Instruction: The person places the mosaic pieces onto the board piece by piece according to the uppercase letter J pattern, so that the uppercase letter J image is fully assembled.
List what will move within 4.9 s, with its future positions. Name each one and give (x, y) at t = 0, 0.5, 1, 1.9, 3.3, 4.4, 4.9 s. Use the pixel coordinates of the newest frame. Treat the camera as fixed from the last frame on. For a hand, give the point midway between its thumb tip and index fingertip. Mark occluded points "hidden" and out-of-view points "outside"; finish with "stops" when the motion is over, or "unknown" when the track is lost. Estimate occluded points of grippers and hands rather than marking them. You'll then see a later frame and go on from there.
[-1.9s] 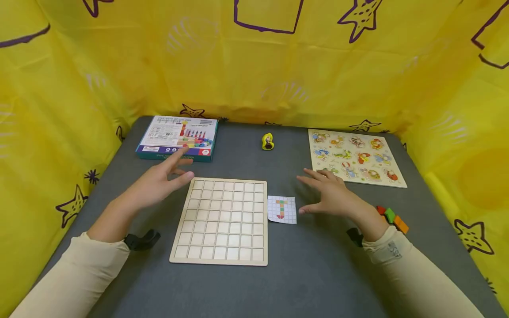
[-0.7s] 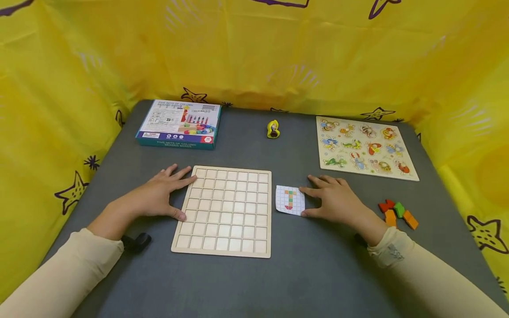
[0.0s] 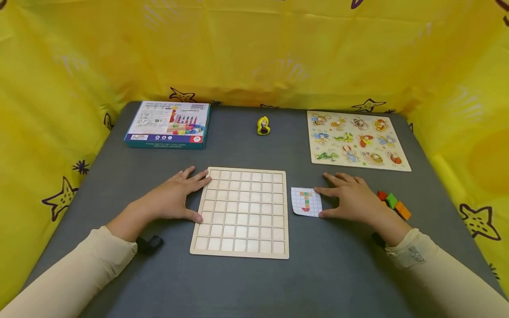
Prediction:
wooden grid board: (242, 211) (264, 215) (270, 215) stops
letter J pattern card: (306, 201) (330, 205) (339, 206) stops
orange square tile: (406, 214) hidden hidden hidden (404, 211) (265, 188) (261, 189)
left hand: (204, 199) (225, 203) (232, 203) unknown
right hand: (315, 203) (333, 206) (340, 206) (374, 195) (405, 215) (267, 191) (262, 192)

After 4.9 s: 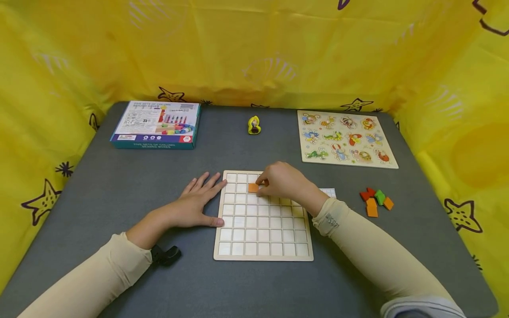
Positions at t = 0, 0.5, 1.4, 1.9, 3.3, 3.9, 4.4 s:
right hand: (253, 191) (255, 189) (386, 197) (391, 203) (390, 215) stops

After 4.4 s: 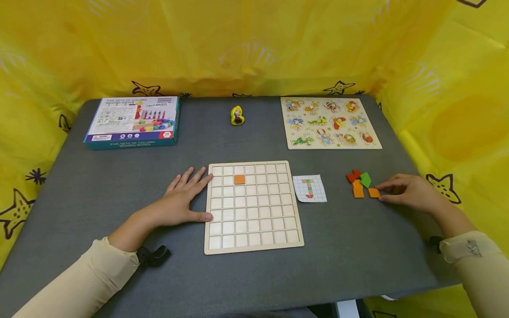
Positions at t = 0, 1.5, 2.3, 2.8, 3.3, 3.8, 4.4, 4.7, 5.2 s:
orange square tile: (374, 193) (262, 178) stops
green square tile: (367, 182) (367, 182) (367, 182) (367, 184) (367, 186) (366, 185) (311, 176) (264, 175) (250, 178)
right hand: (379, 195) (263, 181) (349, 173) (368, 182) (366, 185) (367, 186) (312, 178) (265, 177) (251, 181)

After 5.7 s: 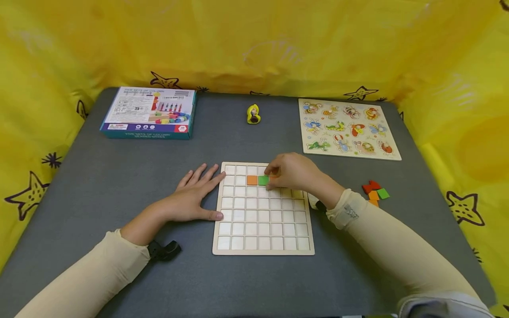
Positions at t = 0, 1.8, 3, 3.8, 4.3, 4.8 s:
orange square tile: hidden (374, 194) (265, 191) stops
right hand: (264, 182) (380, 197) (268, 193) (265, 195) (316, 188) (382, 194)

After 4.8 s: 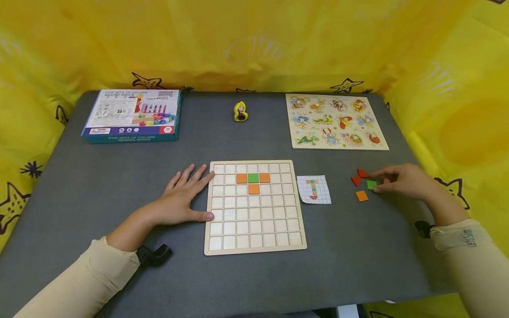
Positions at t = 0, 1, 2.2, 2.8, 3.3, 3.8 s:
green square tile: (371, 185) (372, 184) (255, 200) stops
right hand: (371, 185) (375, 187) (257, 203) (255, 206) (254, 205) (318, 189)

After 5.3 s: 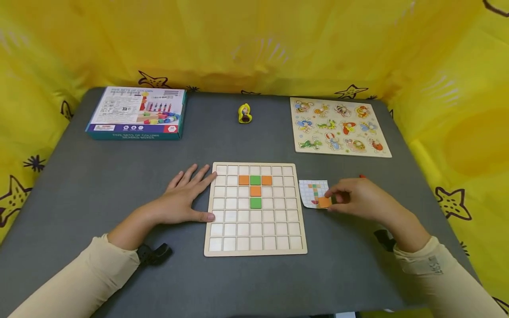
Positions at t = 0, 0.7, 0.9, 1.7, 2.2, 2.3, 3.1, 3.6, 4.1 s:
orange square tile: (324, 202) (256, 214) stops
right hand: (327, 206) (257, 218) (257, 218) (272, 218) (359, 185) (361, 185) (367, 183) stops

